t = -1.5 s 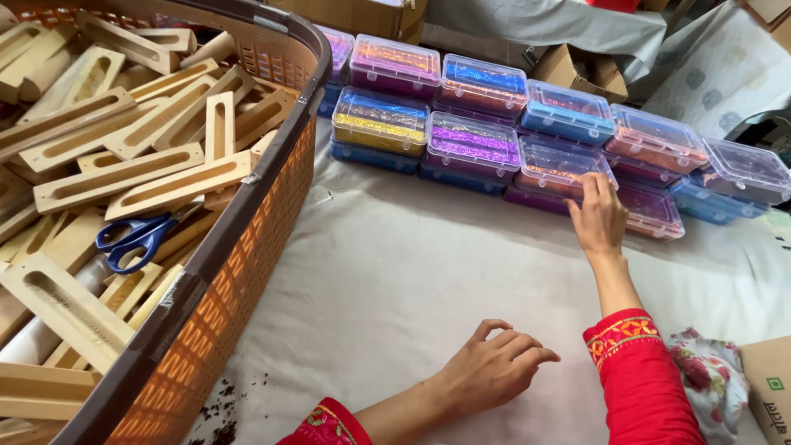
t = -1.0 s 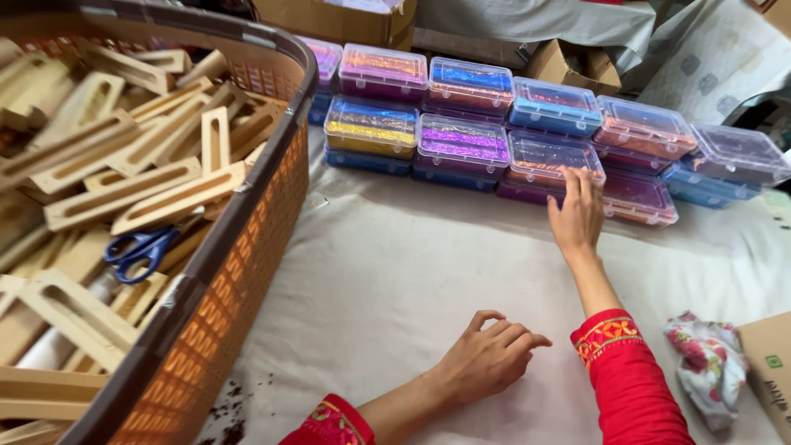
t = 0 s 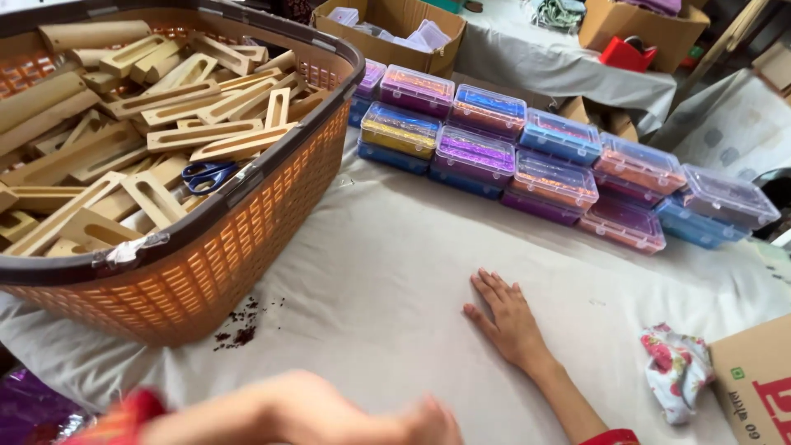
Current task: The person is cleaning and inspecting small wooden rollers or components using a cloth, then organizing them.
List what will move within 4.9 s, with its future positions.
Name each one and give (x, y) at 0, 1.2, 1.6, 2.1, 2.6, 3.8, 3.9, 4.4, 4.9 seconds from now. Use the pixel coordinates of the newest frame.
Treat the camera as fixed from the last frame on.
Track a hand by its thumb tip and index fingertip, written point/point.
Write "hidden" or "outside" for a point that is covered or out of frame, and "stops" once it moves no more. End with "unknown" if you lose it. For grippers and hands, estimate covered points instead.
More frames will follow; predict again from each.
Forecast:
blue-handled scissors: (210, 174) hidden (242, 115) (230, 76) (236, 161) hidden hidden hidden hidden
slotted wooden piece: hidden hidden (236, 57) (187, 16) (200, 65) (245, 52) (251, 51) (457, 274) (473, 287)
slotted wooden piece: hidden hidden (255, 58) (207, 15) (223, 84) (302, 79) (313, 78) (521, 316) (529, 305)
right hand: (467, 310)/(476, 277) (461, 309)/(470, 277) (462, 309)/(469, 276) (459, 311)/(468, 277) (462, 310)/(469, 277) (460, 309)/(470, 276) (460, 310)/(470, 277) (535, 274)/(524, 265) (572, 269)/(538, 275)

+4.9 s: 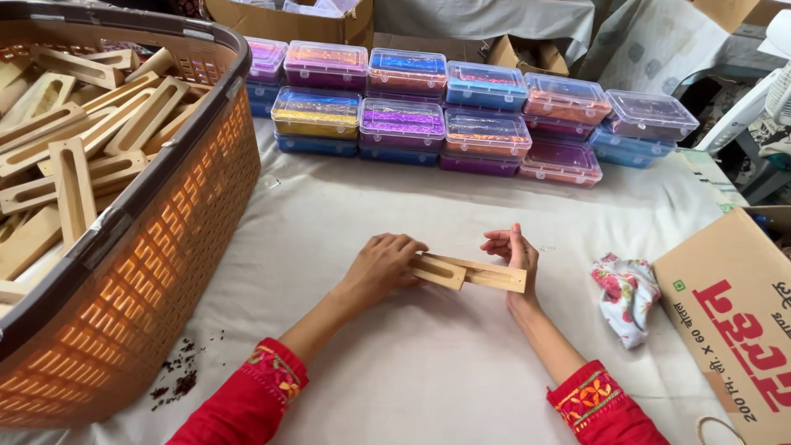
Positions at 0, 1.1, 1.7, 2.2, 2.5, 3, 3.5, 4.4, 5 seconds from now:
slotted wooden piece: (426, 267) (401, 251) (417, 256) (437, 261) (441, 265) (455, 271) (453, 272) (449, 278) (463, 270)
slotted wooden piece: (482, 273) (464, 258) (501, 237) (494, 235) stops
floral cloth: (625, 295) (625, 295) (625, 295) (625, 295) (618, 298) (437, 280) (438, 284) (456, 267) (439, 287)
left hand: (424, 282)/(426, 248) (399, 257)/(395, 250) (403, 264)/(396, 224) (404, 275)/(415, 248) (406, 280)/(417, 261) (429, 300)/(429, 258) (431, 303)/(429, 253) (433, 306)/(437, 261) (432, 304)/(436, 261)
right hand: (517, 225)/(488, 238) (455, 277)/(457, 255) (492, 251)/(482, 238) (503, 245)/(501, 222) (610, 271)/(618, 254) (462, 272)/(446, 257) (454, 299)/(447, 277) (474, 273)/(467, 253) (454, 298)/(438, 272)

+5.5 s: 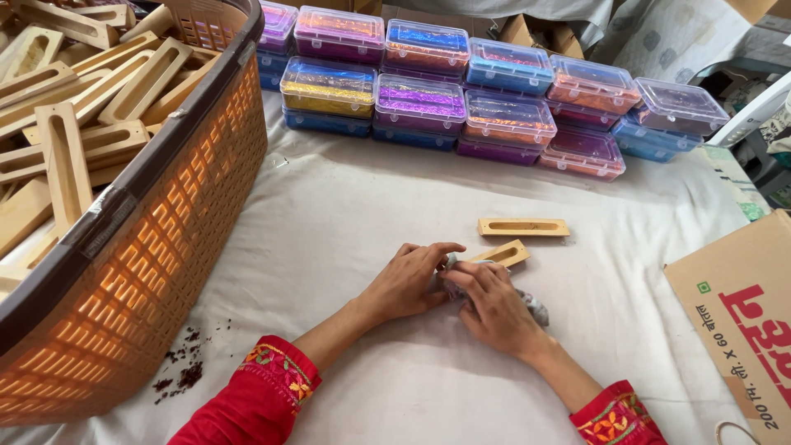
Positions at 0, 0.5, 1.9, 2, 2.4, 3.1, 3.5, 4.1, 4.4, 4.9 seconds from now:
floral cloth: (462, 279) (462, 280) (459, 273) (457, 272) (461, 273) (470, 257) (479, 260) (463, 261) stops
left hand: (449, 297)/(462, 249) (451, 297)/(461, 248) (455, 297)/(459, 251) (451, 297)/(459, 251) (451, 299)/(460, 250) (446, 281)/(454, 247) (449, 288)/(440, 270) (450, 290)/(449, 245) stops
right hand: (467, 300)/(453, 273) (465, 301)/(452, 270) (483, 284)/(463, 263) (473, 289)/(454, 270) (469, 289)/(452, 269) (485, 279)/(467, 258) (466, 287)/(457, 266) (480, 286)/(462, 269) (490, 282)/(469, 267) (487, 281)/(469, 263)

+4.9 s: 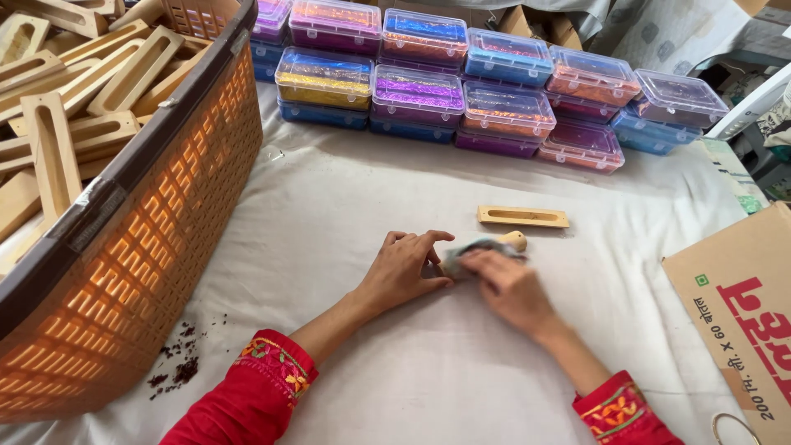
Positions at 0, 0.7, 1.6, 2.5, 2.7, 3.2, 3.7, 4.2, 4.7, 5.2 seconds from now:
floral cloth: (470, 255) (466, 255) (466, 260) (470, 259) (479, 245) (476, 245) (479, 246) (482, 246) (490, 241) (489, 242)

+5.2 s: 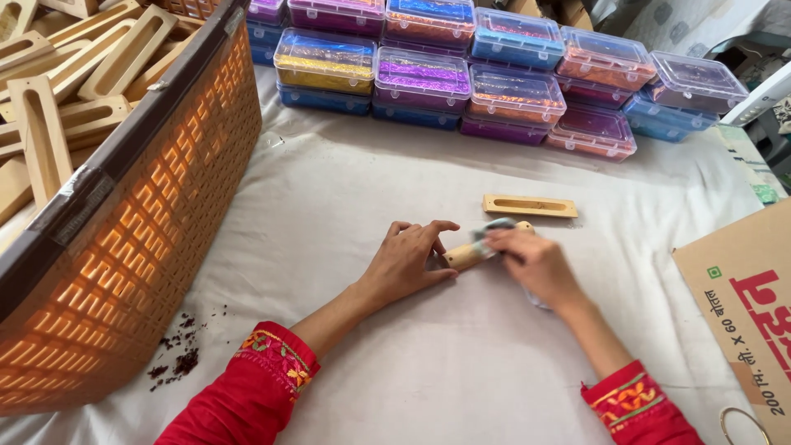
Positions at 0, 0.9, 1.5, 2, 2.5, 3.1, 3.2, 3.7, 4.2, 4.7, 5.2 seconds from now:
floral cloth: (494, 232) (471, 250) (503, 227) (494, 232) (494, 232) (511, 229) (503, 231) (504, 231) (497, 234) (501, 232) (493, 235)
left hand: (456, 277)/(455, 228) (452, 273)/(438, 254) stops
right hand: (501, 259)/(484, 245) (481, 271)/(463, 256) (506, 255)/(488, 239) (502, 257)/(483, 244) (499, 256)/(482, 245) (516, 251)/(497, 236) (511, 253)/(492, 241) (509, 252)/(492, 240) (503, 256)/(486, 244) (510, 253)/(492, 242) (502, 256)/(485, 246)

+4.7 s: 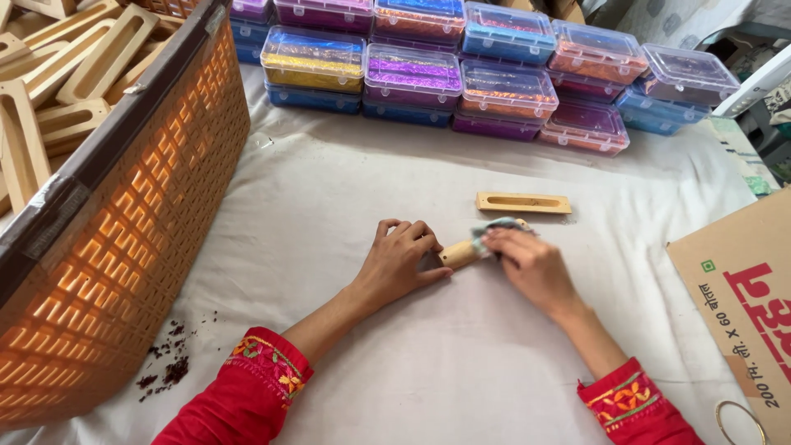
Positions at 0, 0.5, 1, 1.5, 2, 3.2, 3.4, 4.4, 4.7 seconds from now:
floral cloth: (496, 231) (487, 235) (502, 229) (502, 234) (500, 232) (467, 247) (505, 226) (504, 228) (467, 251)
right hand: (504, 253)/(486, 241) (497, 256)/(480, 245) (508, 250)/(490, 236) (505, 251)/(495, 242) (507, 250)/(495, 240) (474, 271)/(456, 258) (512, 247)/(495, 232) (512, 247)/(496, 236) (475, 270)/(458, 261)

